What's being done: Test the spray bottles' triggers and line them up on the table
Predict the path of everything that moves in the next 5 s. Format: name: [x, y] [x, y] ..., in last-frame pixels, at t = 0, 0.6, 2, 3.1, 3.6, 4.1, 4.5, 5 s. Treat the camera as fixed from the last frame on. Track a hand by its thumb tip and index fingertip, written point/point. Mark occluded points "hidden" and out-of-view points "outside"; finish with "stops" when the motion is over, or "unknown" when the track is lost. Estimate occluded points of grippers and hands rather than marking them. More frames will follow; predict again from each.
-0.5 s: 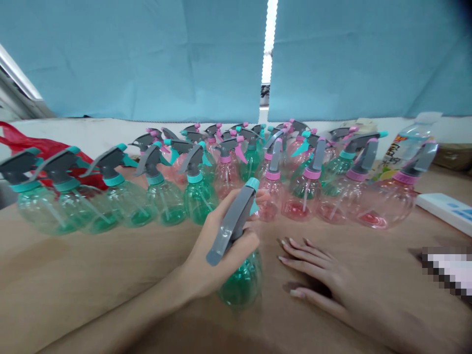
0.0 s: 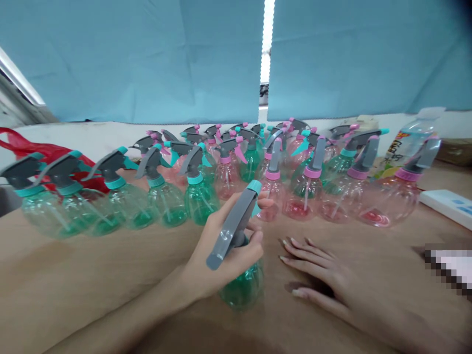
green spray bottle with gray head: [242, 254] [241, 254] [237, 270] [232, 198] [232, 192] [234, 187] stops
pink spray bottle with gray head: [271, 185] [271, 185] [271, 185] [271, 185] [271, 185] [271, 185] [272, 188] [287, 244]
left hand: [263, 232]/[271, 199] [263, 231]/[267, 206] [276, 235]/[263, 192] [211, 249]/[216, 228] [224, 239]/[229, 226] [251, 236]/[260, 230] [258, 242]/[266, 238] [278, 220]/[264, 193]

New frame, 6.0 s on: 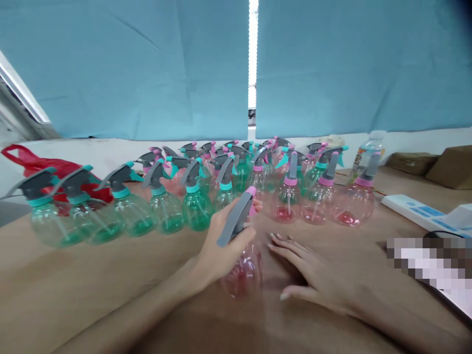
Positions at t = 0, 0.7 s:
pink spray bottle with gray head: [242, 252] [241, 241]

